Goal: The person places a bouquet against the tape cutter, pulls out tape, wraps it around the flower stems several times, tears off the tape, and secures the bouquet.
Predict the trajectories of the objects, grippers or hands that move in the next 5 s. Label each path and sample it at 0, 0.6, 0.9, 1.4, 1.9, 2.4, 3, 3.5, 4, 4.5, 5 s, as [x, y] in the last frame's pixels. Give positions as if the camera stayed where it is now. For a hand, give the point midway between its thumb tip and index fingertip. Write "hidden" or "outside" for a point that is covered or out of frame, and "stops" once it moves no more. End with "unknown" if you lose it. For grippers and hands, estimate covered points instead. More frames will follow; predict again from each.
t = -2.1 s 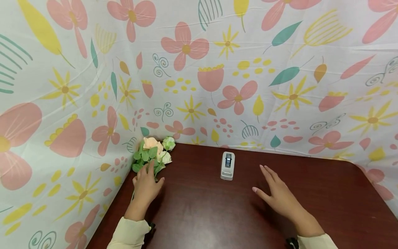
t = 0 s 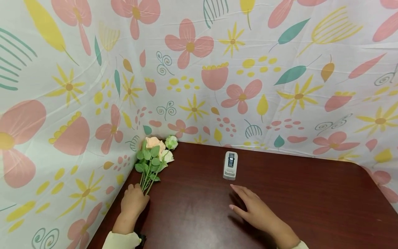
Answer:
bouquet of roses: [150, 166] [150, 165] [151, 165] [152, 164] [153, 164] [156, 162] [166, 157] [176, 156] [189, 159] [194, 161] [198, 162]
left hand: [149, 193] [149, 191] [150, 192] [153, 189] [155, 186] [157, 185] [167, 185] [175, 188] [186, 194] [195, 196] [198, 200]
right hand: [236, 195] [229, 197] [225, 196] [221, 197] [215, 198] [211, 197] [204, 196] [199, 194] [194, 195] stops

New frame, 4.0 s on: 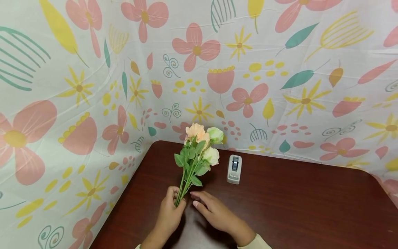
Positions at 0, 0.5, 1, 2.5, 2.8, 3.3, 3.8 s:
bouquet of roses: [193, 161] [199, 164] [202, 165] [185, 169] [182, 171] [178, 175] [176, 170]
left hand: [190, 196] [199, 199] [202, 203] [204, 195] [208, 196] [211, 190] [209, 182]

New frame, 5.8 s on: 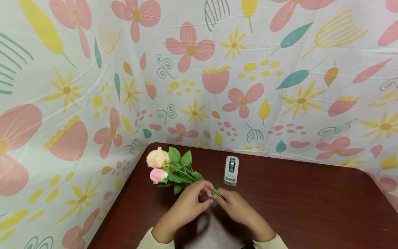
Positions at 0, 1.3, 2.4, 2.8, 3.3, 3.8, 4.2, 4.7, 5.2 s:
bouquet of roses: [178, 175] [177, 194] [179, 192] [181, 190] [182, 189] [184, 186] [185, 187] [187, 184] [191, 179]
left hand: [219, 196] [219, 201] [222, 198] [224, 197] [223, 198] [222, 196] [222, 195] [223, 193] [228, 190]
right hand: [220, 200] [228, 207] [241, 185] [228, 195] [230, 201] [235, 201] [236, 200] [234, 191] [242, 177]

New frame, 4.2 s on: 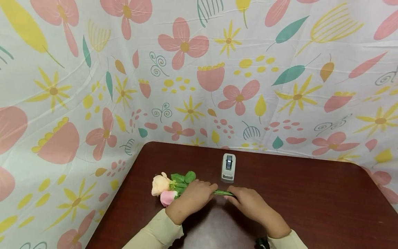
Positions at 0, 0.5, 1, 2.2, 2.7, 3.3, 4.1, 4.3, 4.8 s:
bouquet of roses: [182, 187] [183, 183] [188, 178] [187, 174] [188, 174] [190, 174] stops
left hand: [219, 193] [220, 191] [226, 189] [222, 179] [223, 178] [226, 178] stops
right hand: [233, 198] [231, 189] [239, 175] [236, 173] stops

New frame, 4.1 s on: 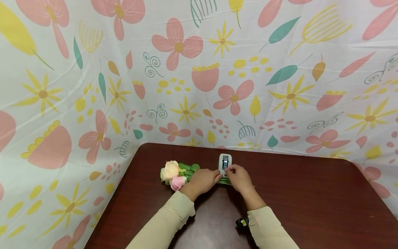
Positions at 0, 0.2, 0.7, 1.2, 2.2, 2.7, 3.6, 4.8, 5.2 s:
right hand: [233, 170] [233, 170] [233, 171] [233, 174] [231, 185] [232, 183] [232, 183] [234, 180] [233, 179]

